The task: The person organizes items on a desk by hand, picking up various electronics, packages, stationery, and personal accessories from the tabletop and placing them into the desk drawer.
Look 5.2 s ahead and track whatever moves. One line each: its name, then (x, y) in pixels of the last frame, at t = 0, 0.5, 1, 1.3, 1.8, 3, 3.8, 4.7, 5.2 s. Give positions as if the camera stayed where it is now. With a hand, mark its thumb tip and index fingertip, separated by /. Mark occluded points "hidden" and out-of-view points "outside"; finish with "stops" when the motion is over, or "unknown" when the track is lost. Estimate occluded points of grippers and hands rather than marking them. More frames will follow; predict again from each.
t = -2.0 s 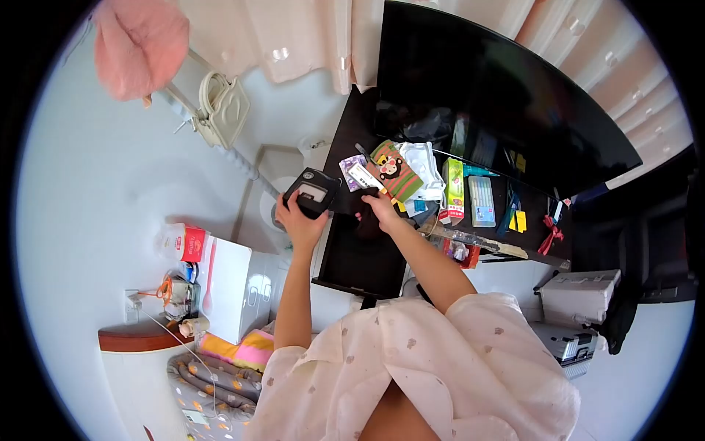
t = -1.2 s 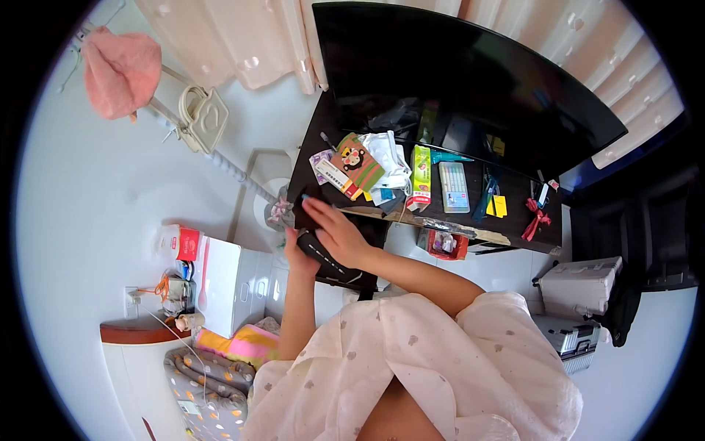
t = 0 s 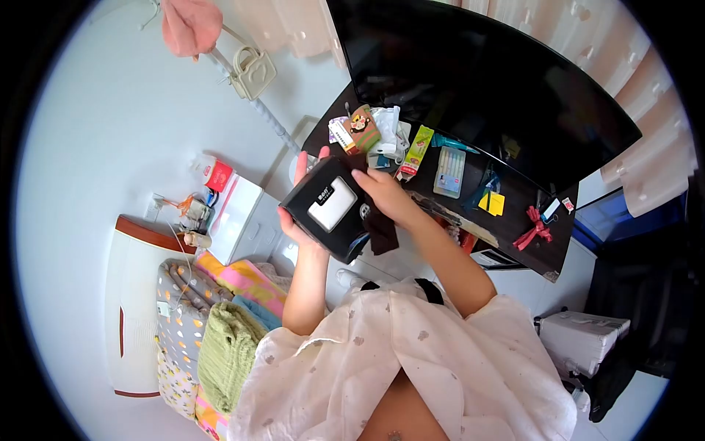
black earbuds box: (332, 207) (331, 183) (345, 223) (343, 232) (357, 212) (344, 249) (349, 226) (342, 182) (346, 172)
dark brown cloth: (379, 226) (373, 181) (395, 239) (377, 247) (400, 179) (389, 245) (375, 248) (367, 235) (363, 236)
left hand: (273, 207)/(307, 152) (321, 186)/(304, 172) (342, 228)/(321, 190) (339, 243)/(326, 199) (350, 233)/(327, 212) (325, 266)/(329, 257) (327, 236)/(328, 237) (336, 193)/(334, 199) (346, 187)/(343, 190)
right hand: (352, 176)/(347, 165) (354, 195)/(366, 183) (347, 211)/(352, 181) (344, 234)/(345, 194) (395, 185)/(398, 166) (353, 217)/(362, 219) (356, 228)/(359, 235) (364, 216)/(365, 222) (358, 227)/(357, 225)

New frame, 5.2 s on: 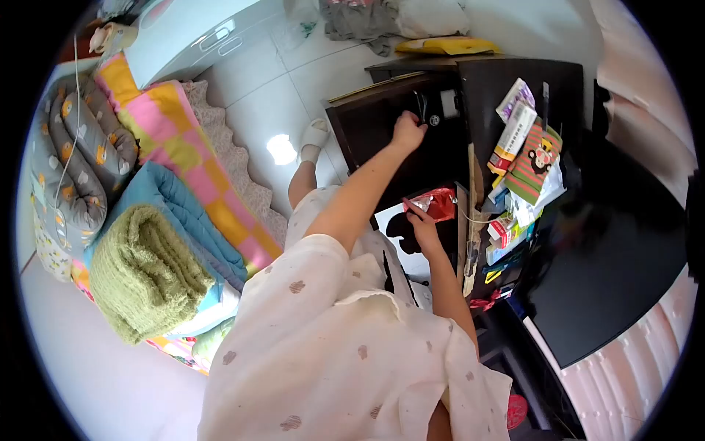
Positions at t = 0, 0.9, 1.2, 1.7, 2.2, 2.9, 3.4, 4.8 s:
dark brown cloth: (403, 232) (470, 286) (472, 288) (518, 317) (519, 348) (531, 355) (529, 372) (533, 376)
white Mickey power bank: hidden hidden (533, 210) (554, 300) (538, 342) (527, 339) (542, 343) (532, 395)
left hand: (419, 123)/(410, 118) (530, 235)/(538, 231) (526, 216)/(527, 210) (569, 299)/(567, 288) (553, 347)/(548, 336) (520, 341)/(534, 336) (531, 344)/(553, 342) (521, 395)/(544, 397)
right hand: (406, 215)/(403, 202) (484, 276)/(474, 274) (488, 278)/(479, 276) (526, 314)/(535, 305) (535, 343)/(535, 335) (532, 350)/(542, 354) (536, 369)/(540, 368) (545, 374)/(556, 366)

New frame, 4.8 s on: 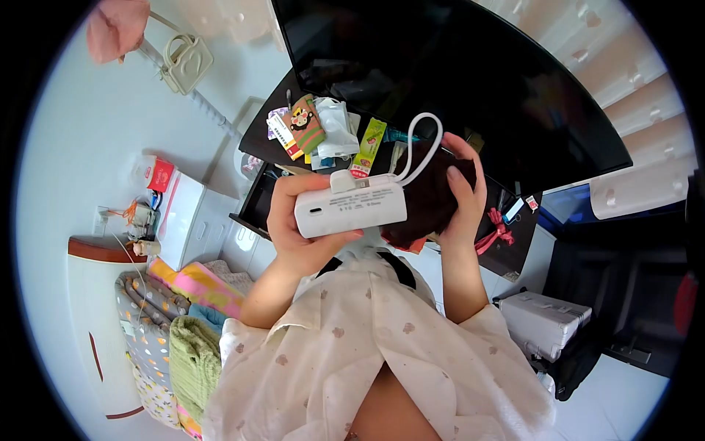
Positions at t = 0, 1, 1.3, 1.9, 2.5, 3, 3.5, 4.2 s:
dark brown cloth: (430, 198) (416, 225) (411, 231) (403, 238) (413, 236) (421, 234) (426, 225) (419, 219)
white Mickey power bank: (350, 208) (376, 194) (382, 193) (386, 196) (384, 201) (386, 199) (386, 191) (377, 186)
left hand: (358, 232)/(319, 182) (377, 222)/(360, 167) (377, 214)/(367, 164) (387, 218)/(375, 170) (385, 221)/(373, 176) (384, 219)/(374, 176) (382, 211)/(372, 169) (376, 205)/(363, 167)
right hand: (446, 171)/(447, 144) (422, 213)/(415, 159) (425, 211)/(399, 161) (425, 210)/(385, 177) (424, 220)/(388, 177) (423, 218)/(399, 178) (418, 207)/(407, 174) (404, 194)/(405, 171)

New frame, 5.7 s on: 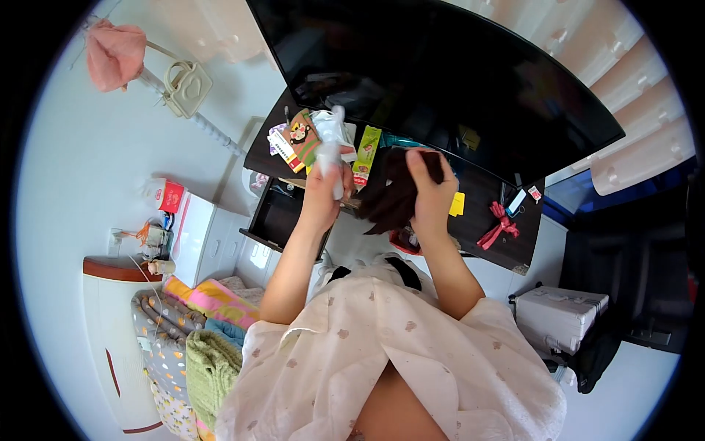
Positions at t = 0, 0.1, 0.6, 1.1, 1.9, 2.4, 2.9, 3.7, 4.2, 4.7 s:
dark brown cloth: (393, 190) (392, 186) (375, 175) (392, 173) (412, 197) (454, 253) (475, 241) (456, 234) (392, 223) (374, 221)
white Mickey power bank: (331, 165) (322, 163) (320, 174) (334, 180) (374, 182) (441, 210) (470, 206) (476, 204) stops
long green carton: (366, 155) (366, 155) (366, 155) (366, 155) (366, 155) (366, 155) (366, 155) (368, 161) (380, 188) (350, 192)
left hand: (336, 164)/(347, 149) (297, 152)/(334, 137) (288, 168)/(331, 136) (305, 163)/(342, 142) (364, 167)/(385, 167) (433, 208)/(435, 200) (406, 217)/(401, 211) (365, 172)/(361, 172) (351, 176)/(362, 189) (319, 189)/(330, 196)
right hand: (410, 154)/(409, 153) (406, 155)/(410, 145) (365, 161)/(369, 140) (395, 149)/(399, 133) (393, 196)/(398, 190) (448, 213)/(447, 215) (473, 205)/(476, 210) (452, 197)/(446, 203) (391, 177)/(387, 188) (359, 181)/(363, 194)

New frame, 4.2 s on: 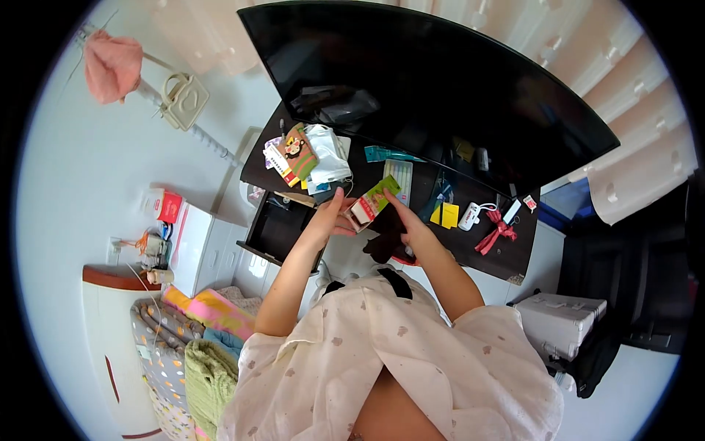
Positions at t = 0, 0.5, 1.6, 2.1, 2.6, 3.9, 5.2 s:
dark brown cloth: (386, 237) (367, 236) (329, 244) (348, 254) (342, 204) (365, 222) (326, 195)
long green carton: (372, 203) (343, 208) (301, 213) (310, 208) (296, 212) hidden (306, 215)
white plastic pouch: (326, 154) (326, 154) (326, 154) (326, 154) (326, 154) (338, 175) (314, 209)
left hand: (344, 193)/(355, 205) (312, 206)/(323, 211) (299, 236)/(294, 220) (307, 221)/(302, 209) (288, 219)/(280, 211) (332, 177)/(335, 175) (314, 214)/(323, 207)
right hand: (384, 192)/(381, 202) (351, 197)/(356, 209) (314, 225)/(319, 233) (336, 230)/(339, 241) (340, 174)/(338, 182) (350, 197)/(351, 198) (317, 191)/(320, 185)

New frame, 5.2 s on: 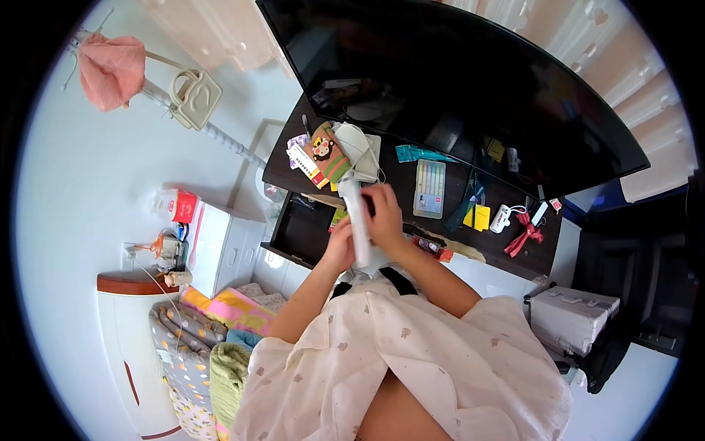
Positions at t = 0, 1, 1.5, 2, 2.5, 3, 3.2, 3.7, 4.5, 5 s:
dark brown cloth: (369, 206) (340, 180) (345, 184) (429, 232) (427, 249) (397, 221) (382, 220) (376, 209) (311, 216) (314, 186)
white plastic pouch: (356, 220) (315, 225) (325, 227) (387, 181) (387, 166) stops
clear case of pastel markers: (430, 189) (430, 189) (430, 189) (430, 186) (420, 193) (408, 197) (395, 200) (349, 203) (328, 218) (341, 235)
left hand: (354, 224)/(362, 216) (306, 234)/(304, 216) (305, 223)/(316, 215) (381, 177)/(383, 166) (409, 185)/(404, 179) (384, 184)/(417, 185) (369, 194)/(400, 192) (320, 204)/(346, 197) (287, 223)/(321, 202) (300, 222)/(329, 214)
right hand: (359, 202)/(362, 196) (329, 172)/(330, 169) (338, 180)/(342, 179) (412, 208)/(450, 191) (420, 217)/(435, 208) (386, 221)/(394, 210) (368, 216)/(376, 209) (337, 227)/(343, 223) (303, 218)/(308, 209) (301, 185)/(311, 180)

